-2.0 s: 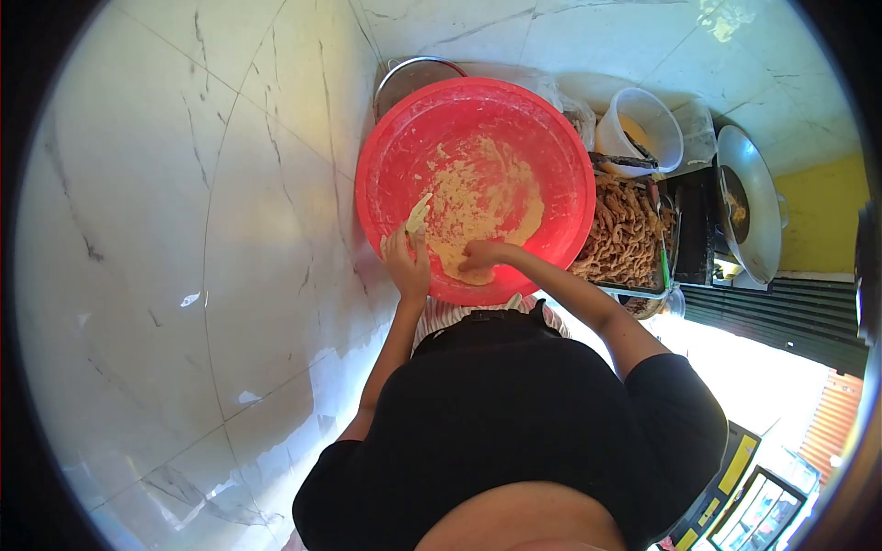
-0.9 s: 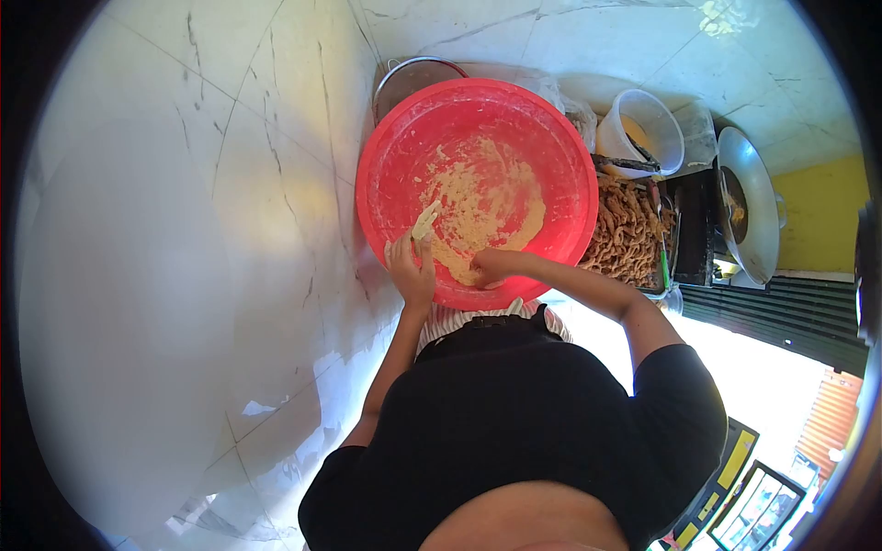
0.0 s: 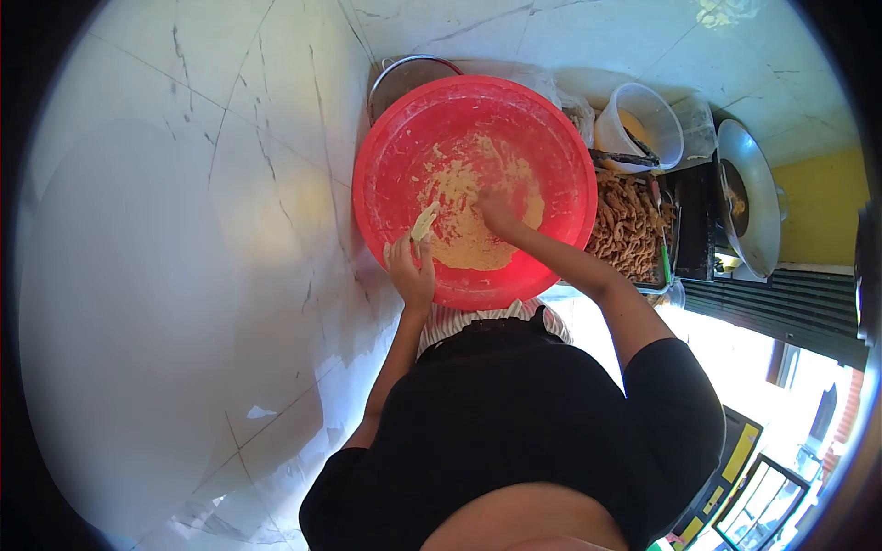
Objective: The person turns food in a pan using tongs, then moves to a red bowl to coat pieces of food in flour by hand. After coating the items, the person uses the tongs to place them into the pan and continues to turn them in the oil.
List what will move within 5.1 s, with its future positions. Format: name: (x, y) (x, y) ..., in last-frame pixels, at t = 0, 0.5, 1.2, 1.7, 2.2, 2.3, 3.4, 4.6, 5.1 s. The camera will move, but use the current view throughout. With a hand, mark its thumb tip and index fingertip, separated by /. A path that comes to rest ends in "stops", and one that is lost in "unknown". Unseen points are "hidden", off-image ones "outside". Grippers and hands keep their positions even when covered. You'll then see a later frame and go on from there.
right hand: (487, 207)/(482, 199) (488, 206)/(486, 197) (473, 204)/(472, 200) (463, 188)/(461, 182) (458, 253)/(458, 250) (477, 238)/(477, 228) (444, 254)/(450, 249) (513, 231)/(506, 215) (450, 277)/(458, 268)

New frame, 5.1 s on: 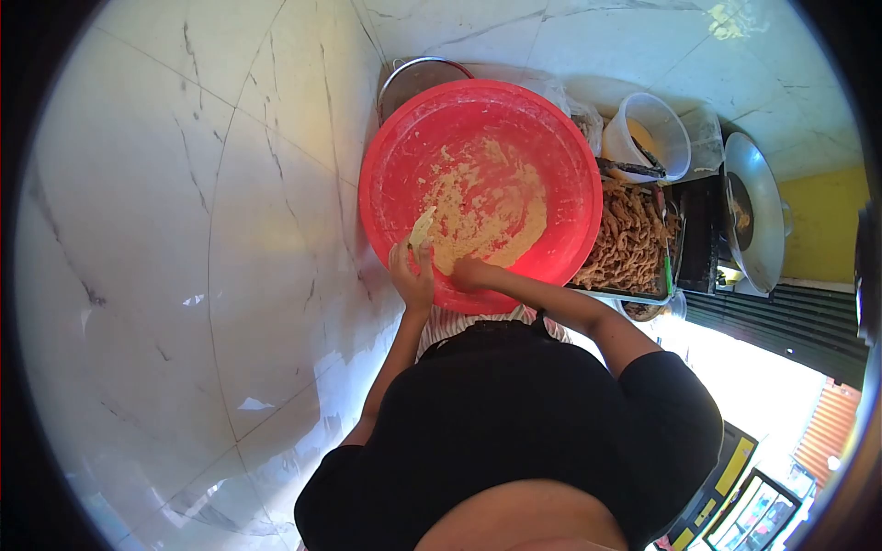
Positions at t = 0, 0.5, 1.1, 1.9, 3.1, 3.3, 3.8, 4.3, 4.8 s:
pale flour-coated chicken foot: (422, 227) (415, 224) (391, 207) (398, 209) (407, 211) (409, 209) (441, 211) hidden hidden
left hand: (425, 244)/(415, 236) (419, 240)/(409, 232) (393, 221)/(383, 210) (402, 225)/(392, 217) (413, 226)/(401, 218) (413, 226)/(401, 217) (437, 226)/(425, 212) (474, 252)/(461, 245) (470, 252)/(464, 252)
right hand: (454, 280)/(462, 271) (480, 279)/(477, 276) (462, 262)/(464, 261) (480, 284)/(477, 274) (476, 270)/(476, 263) (471, 252)/(467, 243) (462, 273)/(460, 258) (510, 263)/(510, 252) (528, 240)/(525, 232)

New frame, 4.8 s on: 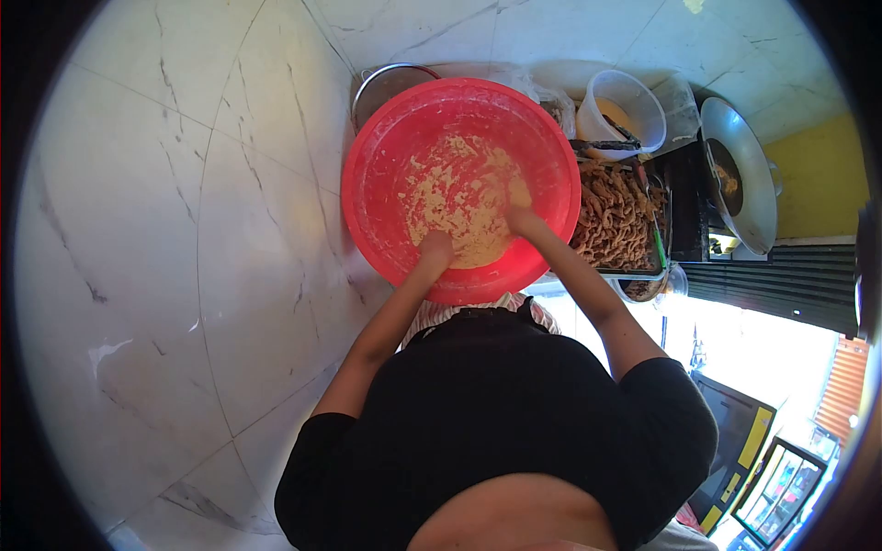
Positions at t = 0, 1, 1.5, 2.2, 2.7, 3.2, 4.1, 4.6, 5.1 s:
pale flour-coated chicken foot: hidden hidden hidden hidden hidden (419, 236) (400, 214) stops
left hand: (452, 249)/(447, 250) (420, 234)/(412, 234) (448, 250)/(445, 245) (426, 239)/(419, 235) (458, 265)/(458, 261) (417, 240)/(407, 240) (394, 225)/(387, 214) stops
right hand: (510, 231)/(508, 223) (453, 281)/(456, 270) (504, 242)/(492, 227) (451, 280)/(450, 257) (504, 228)/(499, 221) (486, 238)/(485, 226) (435, 215)/(439, 209) (445, 255)/(438, 251) (470, 271)/(474, 261)

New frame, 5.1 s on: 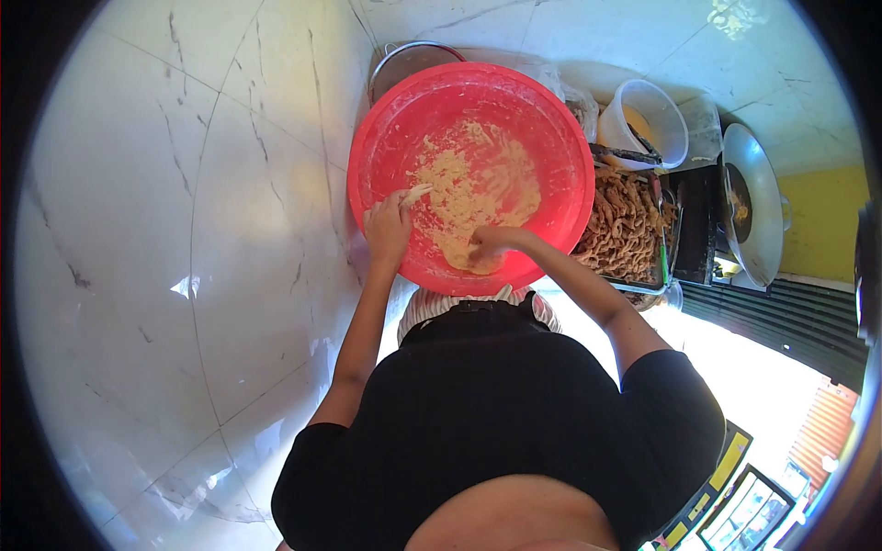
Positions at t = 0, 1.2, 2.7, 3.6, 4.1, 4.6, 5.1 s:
pale flour-coated chicken foot: (416, 194) (416, 191) (422, 195) (422, 198) (423, 197) (432, 185) (454, 190)
left hand: (405, 205)/(403, 193) (405, 203)/(402, 192) (410, 204)/(409, 194) (408, 207)/(409, 197) (410, 206)/(410, 198) (424, 192)/(419, 183) (434, 213)/(426, 200)
right hand: (474, 262)/(479, 253) (459, 218)/(457, 203) (472, 211)/(476, 204) (474, 230)/(468, 229) (494, 229)/(496, 224) (462, 268)/(459, 257) (518, 202)/(520, 194)

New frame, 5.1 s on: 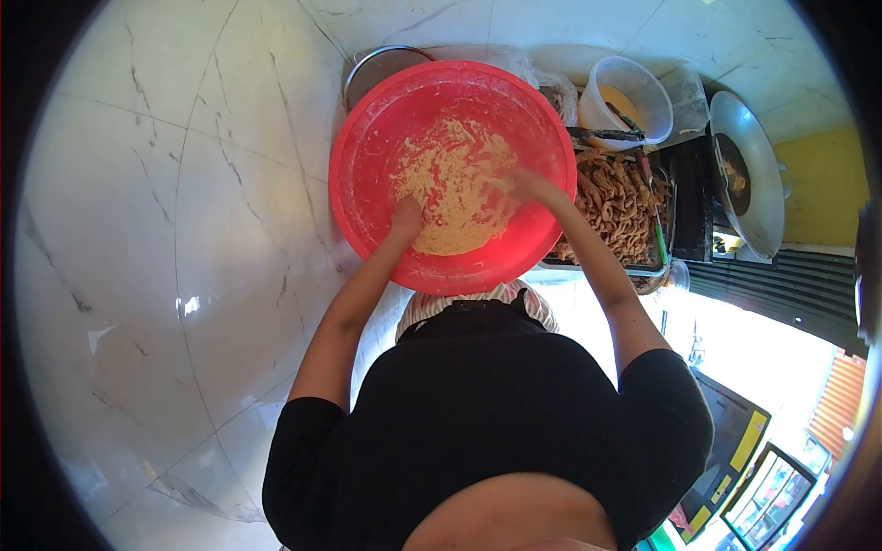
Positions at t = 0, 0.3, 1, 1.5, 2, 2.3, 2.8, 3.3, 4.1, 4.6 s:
pale flour-coated chicken foot: (434, 189) (447, 191) (479, 196) (480, 186) (505, 181) (520, 186) (503, 182) hidden hidden hidden
left hand: (420, 214)/(412, 202) (441, 226)/(439, 222) (475, 202)/(482, 209) (481, 200)/(489, 207) (508, 197)/(513, 202) (523, 201)/(527, 203) (505, 177)/(513, 178) (474, 177)/(464, 164) (679, 267)/(685, 253) (704, 274)/(710, 253)
right hand: (503, 195)/(505, 186) (503, 191)/(506, 180) (492, 182)/(495, 178) (483, 177)/(477, 183) (508, 180)/(503, 176) (523, 187)/(519, 181) (507, 212)/(502, 194) (502, 204)/(506, 195) (721, 267)/(721, 268) (716, 252)/(722, 248)

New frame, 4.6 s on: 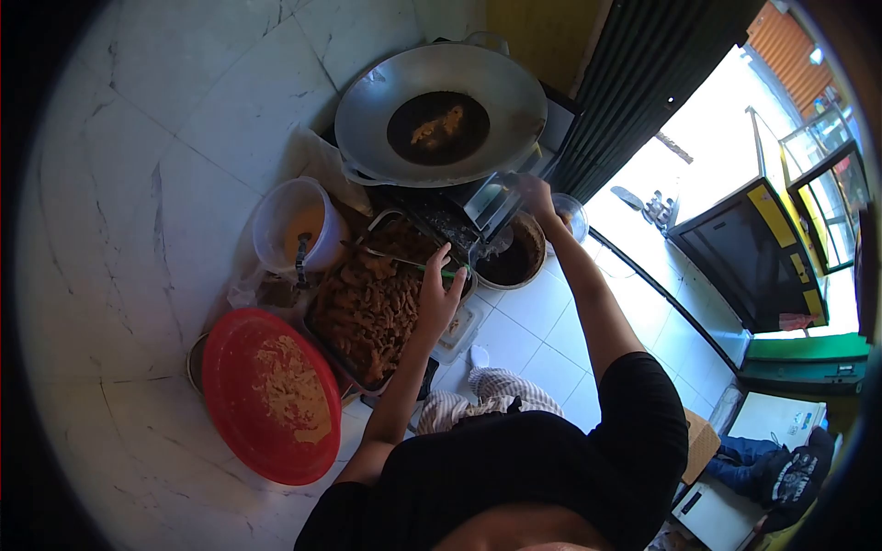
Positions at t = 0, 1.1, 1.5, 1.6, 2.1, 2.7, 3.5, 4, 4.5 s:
green-handled metal tongs: (411, 262) (396, 257) (394, 255) (392, 255) (413, 254) (384, 288) (477, 98) (470, 97) (467, 89)
golden battered chicken piece: (437, 127) (437, 127) (437, 127) (437, 127) (437, 127) (437, 127) (433, 128) (425, 123) (419, 122)
left hand: (463, 271)/(448, 246) (323, 375)/(305, 368) (323, 376)/(307, 370) (323, 376)/(307, 370) (323, 376)/(307, 370) (322, 376)/(307, 369) (328, 343)/(309, 338) (317, 345)/(300, 342) (317, 346)/(301, 343)
right hand: (514, 188)/(516, 175) (423, 272)/(431, 267) (414, 271)/(428, 255) (412, 272)/(430, 252) (424, 278)/(447, 262) (431, 313)/(453, 292) (522, 120)/(509, 102) (506, 102)/(496, 90) (510, 89)/(496, 72)

